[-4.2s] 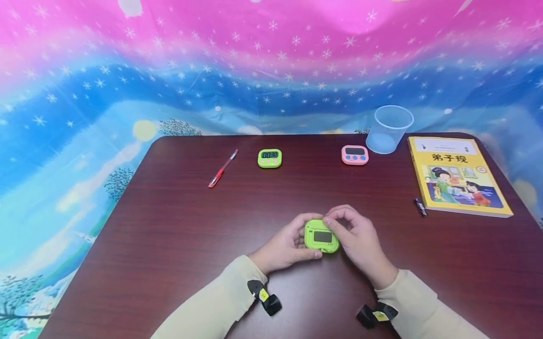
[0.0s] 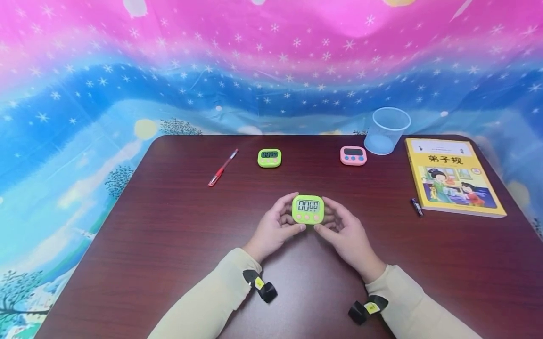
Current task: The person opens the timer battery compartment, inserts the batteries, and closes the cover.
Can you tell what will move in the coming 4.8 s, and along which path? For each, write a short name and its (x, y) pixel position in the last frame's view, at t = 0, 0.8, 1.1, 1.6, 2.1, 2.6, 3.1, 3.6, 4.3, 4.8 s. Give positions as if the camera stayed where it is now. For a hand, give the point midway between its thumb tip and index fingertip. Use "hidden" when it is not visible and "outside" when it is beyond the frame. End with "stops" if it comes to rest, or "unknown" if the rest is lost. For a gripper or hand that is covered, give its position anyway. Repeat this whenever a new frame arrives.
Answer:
green digital timer: (308, 210) (312, 185) (312, 174) (311, 164) (310, 156) stops
pink digital timer: (353, 155) (353, 155) (353, 155) (353, 155) (353, 155) (353, 155) (353, 155) (353, 155) (353, 160) (352, 169)
left hand: (304, 210) (307, 186) (308, 177) (306, 166) (306, 159) (304, 160) (308, 165) (343, 169) (349, 165) (350, 171)
right hand: (321, 212) (324, 190) (324, 179) (322, 166) (323, 160) (326, 163) (343, 164) (373, 157) (365, 160) (366, 170)

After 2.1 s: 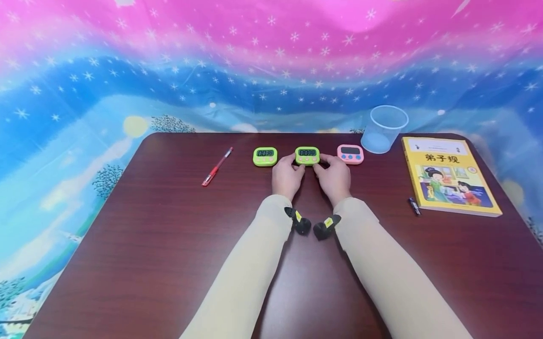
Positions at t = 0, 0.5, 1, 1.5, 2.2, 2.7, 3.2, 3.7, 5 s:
pink digital timer: (350, 154) (350, 154) (350, 154) (350, 154) (350, 159) (350, 168) (349, 184) (333, 202) (308, 229)
left hand: (303, 158) (301, 159) (305, 165) (341, 168) (346, 165) (347, 171) (347, 185) (331, 204) (308, 233)
right hand: (320, 158) (323, 162) (340, 164) (370, 156) (363, 159) (364, 169) (364, 186) (347, 206) (321, 231)

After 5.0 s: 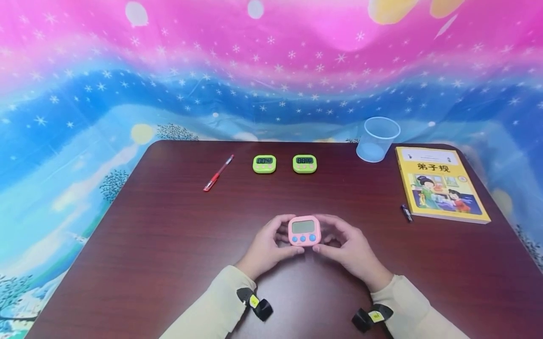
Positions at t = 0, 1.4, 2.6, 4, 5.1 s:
pink digital timer: (304, 231) (308, 233) (307, 226) (316, 232) (306, 225)
right hand: (316, 234) (309, 238) (315, 231) (322, 225) (315, 228)

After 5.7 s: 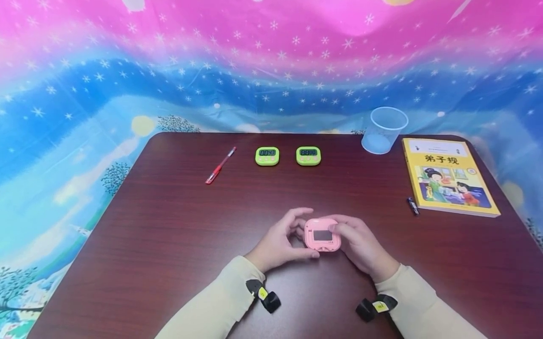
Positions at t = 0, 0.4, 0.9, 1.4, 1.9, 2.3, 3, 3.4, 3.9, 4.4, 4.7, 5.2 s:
pink digital timer: (322, 234) (319, 229) (314, 229) (313, 229) (313, 229) (311, 230) (316, 226) (315, 224) (307, 218) stops
pink battery cover: (322, 222) (318, 217) (313, 217) (313, 216) (312, 214) (310, 216) (316, 213) (326, 209) (335, 203) (341, 207) stops
left hand: (319, 233) (319, 232) (315, 218) (316, 217) (313, 219) (312, 217) (319, 227) (318, 226) (310, 220) stops
right hand: (326, 225) (322, 219) (317, 221) (317, 220) (317, 221) (319, 216) (328, 209) (338, 205) (350, 204) (354, 206) (357, 210) (360, 209)

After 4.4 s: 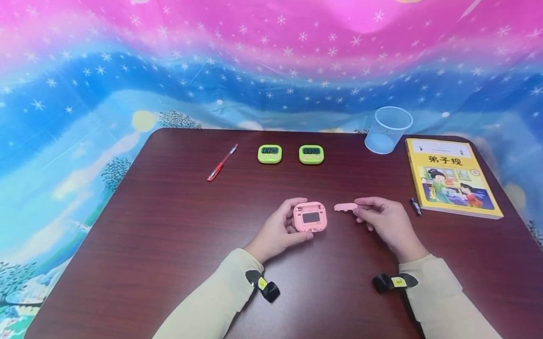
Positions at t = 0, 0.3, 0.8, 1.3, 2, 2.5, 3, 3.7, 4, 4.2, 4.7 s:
small black battery: (416, 206) (416, 206) (416, 206) hidden hidden hidden (379, 206) (370, 195) (357, 197) (350, 201) (331, 210)
right hand: (357, 206) (360, 210) (363, 208) (372, 200) (393, 191) (395, 192) (380, 206) (382, 195) (370, 199) (361, 202) (343, 212)

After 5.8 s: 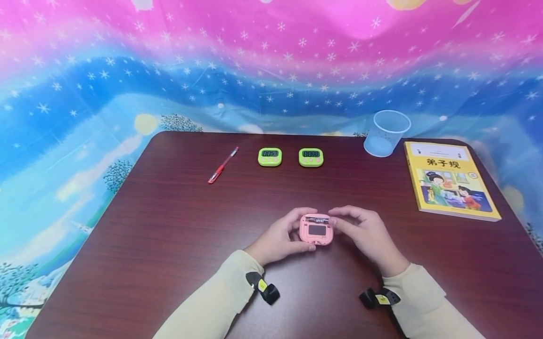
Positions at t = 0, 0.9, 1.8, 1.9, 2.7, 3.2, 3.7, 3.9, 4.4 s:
pink battery cover: (334, 213) (334, 213) (343, 210) (343, 212) (331, 208) (319, 219) (316, 215) (315, 213) (312, 212)
left hand: (319, 230) (321, 232) (321, 231) (321, 231) (321, 231) (322, 232) (319, 226) (319, 220) (312, 210)
right hand: (332, 217) (344, 210) (352, 213) (353, 214) (341, 209) (330, 221) (323, 218) (322, 215) (320, 214)

